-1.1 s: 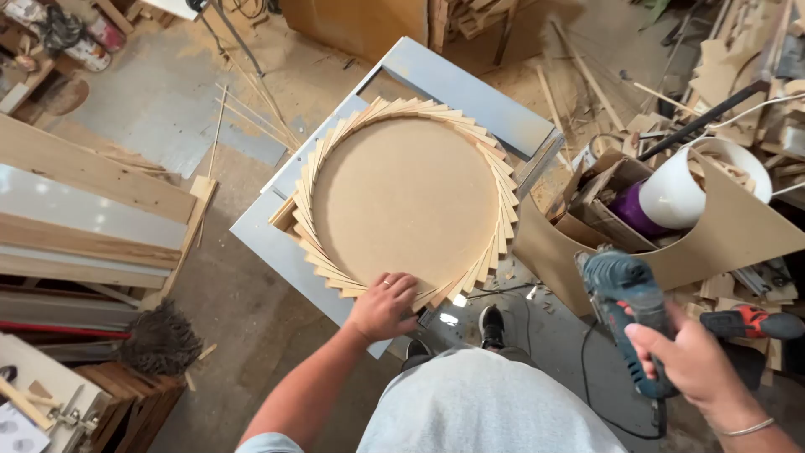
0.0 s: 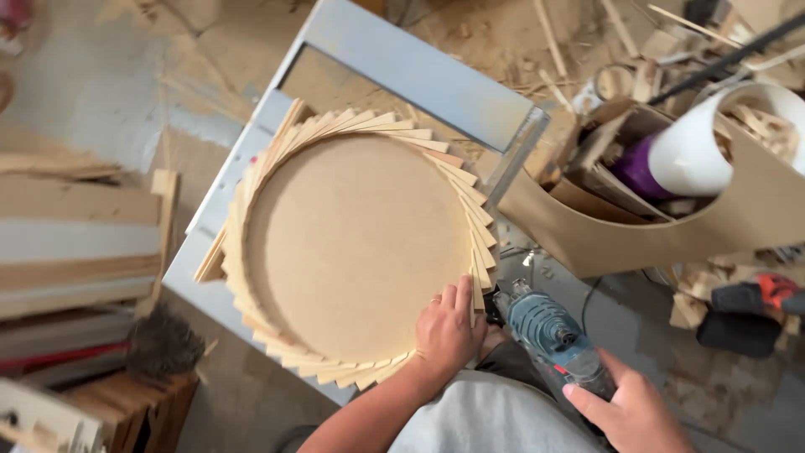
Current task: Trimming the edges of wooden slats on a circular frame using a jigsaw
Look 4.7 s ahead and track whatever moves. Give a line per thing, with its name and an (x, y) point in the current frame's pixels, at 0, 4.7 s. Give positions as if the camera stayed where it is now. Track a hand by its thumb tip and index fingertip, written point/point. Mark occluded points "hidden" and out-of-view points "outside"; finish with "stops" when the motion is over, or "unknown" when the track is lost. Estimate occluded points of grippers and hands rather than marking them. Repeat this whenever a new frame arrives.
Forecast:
blue jigsaw: (553, 342) (527, 340)
round frame with spiral wooden slats: (358, 247) (365, 227)
left hand: (482, 318)/(467, 277) (453, 171)/(421, 117)
right hand: (572, 387)/(565, 351) (546, 368)/(561, 341)

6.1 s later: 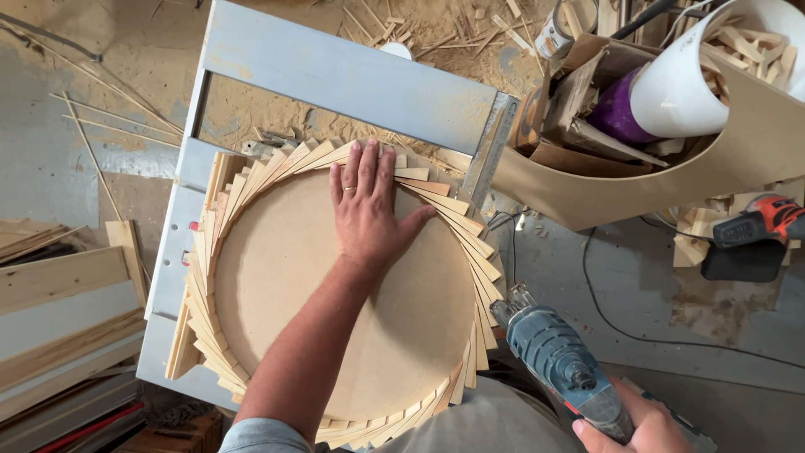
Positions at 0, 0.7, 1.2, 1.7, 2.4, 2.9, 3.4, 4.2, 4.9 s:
blue jigsaw: (561, 361) (558, 362) (556, 361) (559, 360) (559, 356) (555, 355) (593, 381) (552, 392) (554, 384)
left hand: (436, 208)/(389, 148) (437, 209)/(390, 148) (439, 209)/(392, 147) (441, 208)/(396, 147) (448, 209)/(405, 143) (450, 210)/(410, 144) (460, 221)/(431, 150) (472, 240)/(443, 165) (470, 238)/(443, 165)
right hand: (579, 416)/(573, 379) (571, 414)/(574, 369) (575, 413)/(570, 373) (578, 412)/(576, 367) (577, 411)/(574, 365) (575, 411)/(568, 371) (606, 428)/(608, 389) (565, 448)/(559, 402) (568, 439)/(569, 393)

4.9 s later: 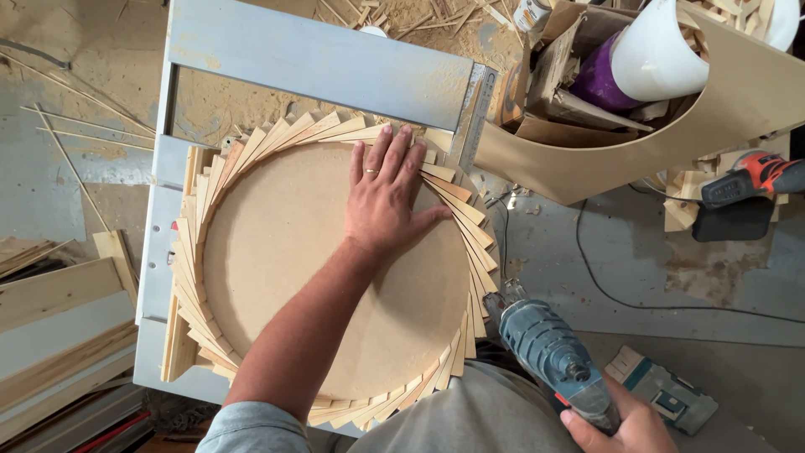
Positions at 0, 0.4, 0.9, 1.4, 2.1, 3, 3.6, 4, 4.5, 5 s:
blue jigsaw: (551, 354) (549, 357) (545, 354) (543, 353) (543, 350) (542, 343) (553, 337) stops
left hand: (456, 213)/(422, 141) (457, 212)/(424, 140) (455, 212)/(423, 140) (456, 213)/(424, 141) (457, 216)/(427, 142) (459, 217)/(431, 143) (459, 216)/(432, 143) (460, 218)/(431, 142) (461, 217)/(434, 143) (464, 219)/(440, 145)
right hand: (567, 405)/(566, 361) (562, 407)/(571, 360) (556, 404)/(571, 369) (550, 402)/(568, 368) (556, 400)/(568, 363) (558, 397)/(565, 356) (566, 388)/(567, 345) (573, 388)/(567, 349) (570, 389)/(567, 351) (567, 391)/(562, 357)

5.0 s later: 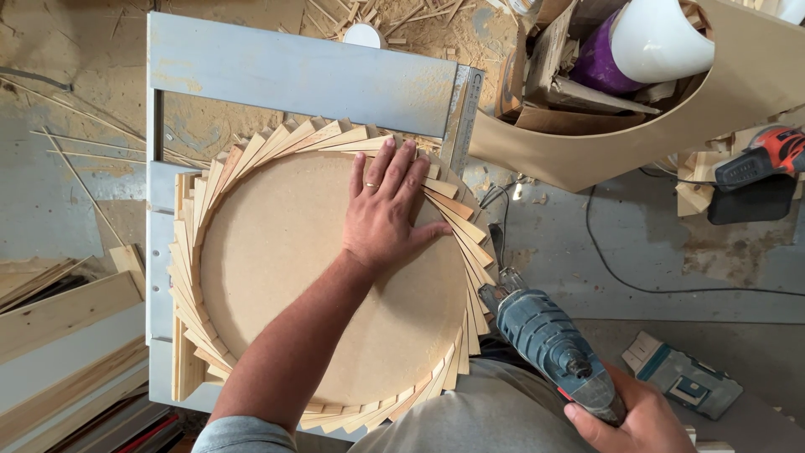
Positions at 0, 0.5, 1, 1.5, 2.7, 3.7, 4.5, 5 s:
blue jigsaw: (552, 345) (552, 344) (552, 343) (549, 340) (547, 337) (591, 342) (580, 391) (551, 371)
round frame with spiral wooden slats: (331, 277) (332, 275) (332, 273) (334, 271) (334, 270) (333, 259) (339, 294) (337, 291)
left hand: (455, 231)/(426, 156) (458, 232)/(429, 157) (460, 233)/(432, 158) (461, 233)/(436, 158) (462, 234)/(439, 158) (475, 345)/(462, 284) (493, 368)/(470, 314) (484, 372)/(477, 305)
right hand: (571, 400)/(568, 363) (570, 398)/(569, 363) (569, 396)/(567, 360) (567, 393)/(562, 356) (565, 392)/(561, 351) (608, 385)/(605, 370) (596, 451)/(577, 405) (564, 427)/(551, 385)

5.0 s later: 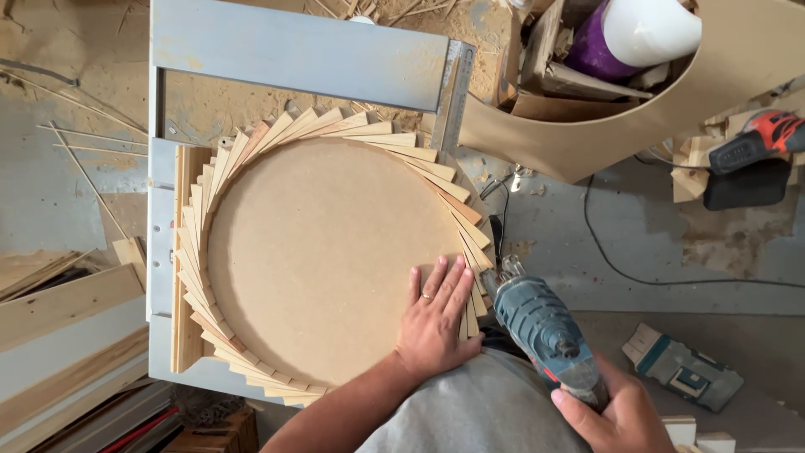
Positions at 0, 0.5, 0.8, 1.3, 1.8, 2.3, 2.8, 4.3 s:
left hand: (479, 340)/(471, 270) (480, 337)/(478, 274) (479, 338)/(475, 273) (478, 342)/(477, 274) (474, 343)/(478, 275) (471, 347)/(476, 278) (467, 349)/(477, 287) (461, 349)/(478, 292)
right hand: (556, 383)/(543, 346) (561, 391)/(555, 359) (557, 391)/(546, 356) (558, 393)/(552, 367) (561, 391)/(553, 364) (559, 387)/(549, 358) (561, 390)/(551, 362) (559, 382)/(546, 354)

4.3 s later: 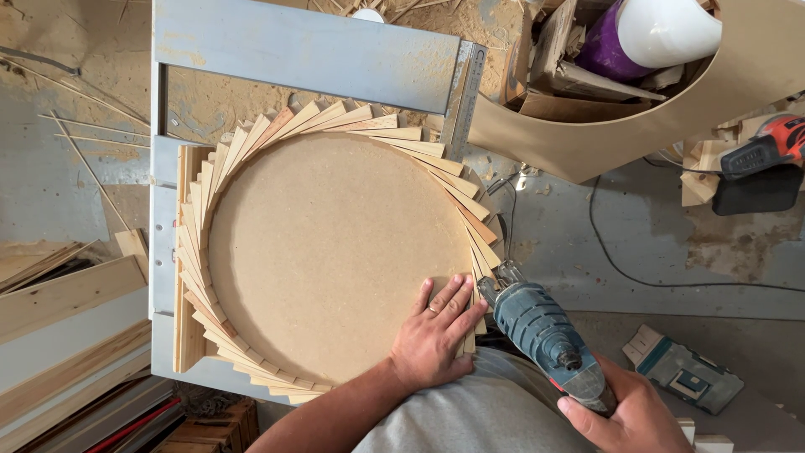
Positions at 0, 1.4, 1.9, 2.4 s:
blue jigsaw: (546, 338) (603, 335) (586, 334) (585, 337)
left hand: (465, 357)/(484, 301) outside unknown
right hand: (564, 395)/(551, 365) (613, 384)/(614, 356) (598, 386)/(600, 348) (601, 393)/(596, 355)

